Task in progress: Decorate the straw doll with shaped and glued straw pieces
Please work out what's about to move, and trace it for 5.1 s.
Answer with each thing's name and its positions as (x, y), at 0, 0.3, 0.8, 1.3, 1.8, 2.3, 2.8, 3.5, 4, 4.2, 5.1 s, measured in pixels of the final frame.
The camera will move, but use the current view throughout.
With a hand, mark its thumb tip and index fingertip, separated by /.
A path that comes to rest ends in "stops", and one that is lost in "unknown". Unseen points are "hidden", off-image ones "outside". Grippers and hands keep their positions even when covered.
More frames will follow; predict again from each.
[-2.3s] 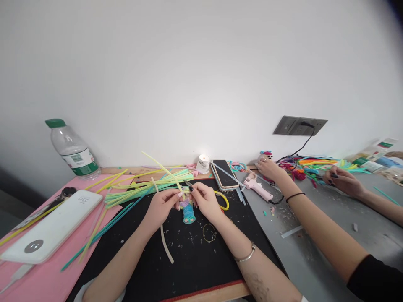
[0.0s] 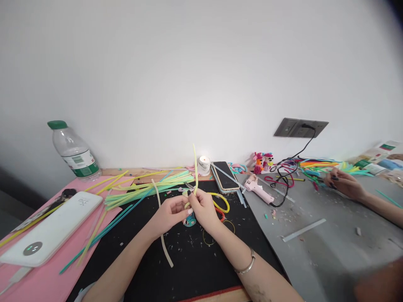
pale yellow pipe cleaner: (196, 183) (198, 183) (195, 183) (197, 182) (198, 182) (199, 181) (190, 181) (196, 179) (201, 181) (200, 180) (204, 185)
left hand: (194, 210)/(193, 209) (195, 212)/(193, 209) (193, 209)/(192, 210) (191, 204)/(190, 210) (187, 203)/(190, 209) (188, 200)/(189, 209) (189, 201)/(189, 210) (187, 197)/(188, 198) (190, 201)/(191, 202) (190, 201)/(190, 201) (186, 196)/(186, 194)
right hand: (190, 194)/(190, 203) (190, 194)/(190, 202) (188, 194)/(191, 204) (189, 193)/(190, 202) (189, 193)/(189, 202) (190, 192)/(190, 201) (186, 197)/(189, 205) (187, 197)/(190, 200) (191, 194)/(197, 201) (190, 194)/(194, 198) (190, 191)/(186, 191)

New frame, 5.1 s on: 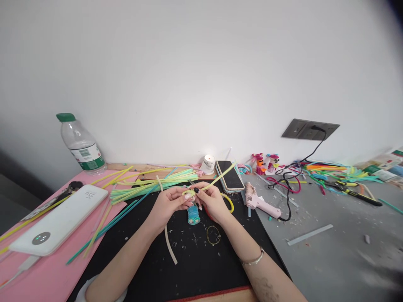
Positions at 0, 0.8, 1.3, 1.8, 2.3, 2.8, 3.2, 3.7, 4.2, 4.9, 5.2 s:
pale yellow pipe cleaner: (210, 185) (211, 185) (209, 184) (201, 185) (208, 190) (210, 188) (210, 186) (202, 183) (203, 185) (202, 184) (200, 189)
left hand: (191, 194)/(191, 192) (192, 196)/(189, 193) (192, 197)/(189, 195) (187, 198)/(185, 195) (189, 205)/(187, 200) (192, 200)/(188, 199) (194, 198)/(188, 198) (190, 196)/(187, 195) (191, 197)/(187, 197) (189, 195)/(187, 194) (189, 200)/(187, 196)
right hand: (196, 190)/(192, 189) (194, 194)/(192, 194) (195, 194)/(197, 201) (194, 196)/(190, 191) (193, 207)/(191, 200) (192, 196)/(198, 200) (194, 194)/(198, 200) (194, 192)/(192, 189) (192, 195)/(192, 197) (195, 192)/(196, 197) (192, 201)/(191, 193)

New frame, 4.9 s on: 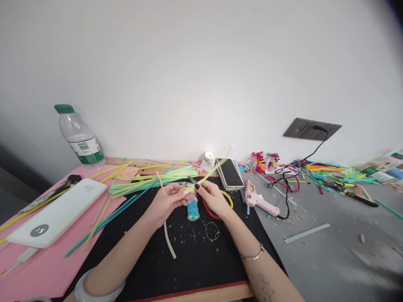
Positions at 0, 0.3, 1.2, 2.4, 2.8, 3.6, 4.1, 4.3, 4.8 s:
pale yellow pipe cleaner: (202, 181) (200, 186) (207, 185) (207, 182) (205, 184) (200, 217) (201, 218) (199, 223) (204, 218)
left hand: (190, 191)/(187, 190) (189, 197)/(187, 192) (196, 197)/(189, 197) (193, 194)/(188, 193) (193, 193)/(189, 190) (183, 183)/(184, 182) (193, 192)/(190, 186) (192, 192)/(189, 187) (191, 191)/(188, 190)
right hand: (195, 188)/(196, 193) (192, 197)/(191, 189) (194, 192)/(201, 198) stops

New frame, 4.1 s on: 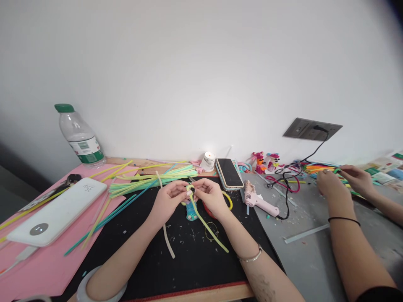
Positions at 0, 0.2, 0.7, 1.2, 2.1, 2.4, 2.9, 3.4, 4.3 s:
pale yellow pipe cleaner: (200, 217) (198, 222) (203, 218) (203, 216) (209, 214) (210, 215) (210, 213) (212, 212) (208, 221)
right hand: (191, 190)/(192, 186) (191, 191)/(192, 189) (192, 191)/(191, 187) (192, 193)/(192, 191) (193, 189)/(195, 193) (192, 190)/(198, 197) (193, 189)/(194, 193) stops

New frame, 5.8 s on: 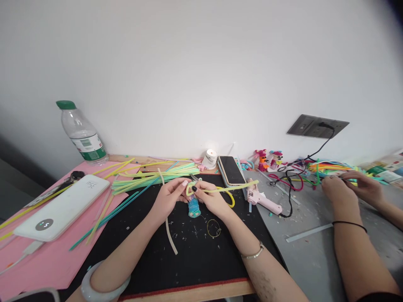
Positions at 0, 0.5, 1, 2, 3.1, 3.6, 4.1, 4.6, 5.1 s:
pale yellow pipe cleaner: (209, 191) (200, 181) (196, 178) (197, 180) (198, 181) (201, 182) (204, 183) stops
left hand: (189, 183)/(192, 182) (197, 194)/(195, 188) (196, 193)/(192, 186) (194, 197)/(196, 198) (195, 197)/(196, 196) (192, 192)/(194, 189) (191, 189)/(192, 185) (192, 190)/(191, 185) (187, 182)/(187, 180)
right hand: (195, 188)/(197, 196) (198, 183)/(198, 191) (196, 185)/(198, 190) (195, 187)/(196, 196) (195, 186)/(196, 195) (199, 183)/(199, 189) (197, 183)/(197, 185) (197, 186)/(199, 191) (197, 184)/(198, 190)

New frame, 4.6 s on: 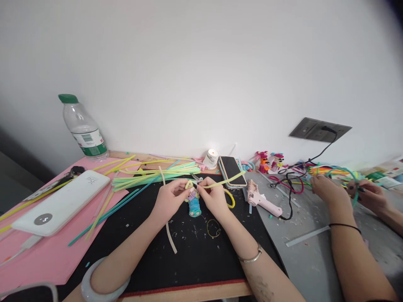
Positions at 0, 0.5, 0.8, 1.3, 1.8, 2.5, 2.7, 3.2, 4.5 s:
pale yellow pipe cleaner: (205, 187) (205, 185) (203, 187) (200, 190) (195, 190) (191, 198) (191, 200) (192, 198) (167, 210)
red-handled scissors: (212, 197) (212, 197) (212, 197) (212, 197) (212, 197) (212, 197) (212, 197) (212, 197) (215, 180)
left hand: (193, 189)/(192, 185) (189, 182)/(188, 180) (187, 180)/(186, 189) (185, 180)/(183, 192) (188, 182)/(187, 191) (192, 186)/(188, 197) (192, 188)/(186, 199) (188, 186)/(185, 196) (188, 181)/(184, 190)
right hand: (198, 185)/(200, 191) (199, 183)/(199, 190) (195, 187)/(195, 192) (194, 189)/(194, 196) (211, 174)/(204, 178) (194, 189)/(197, 199) (194, 189)/(198, 198) (195, 187)/(197, 196) (208, 186)/(215, 187)

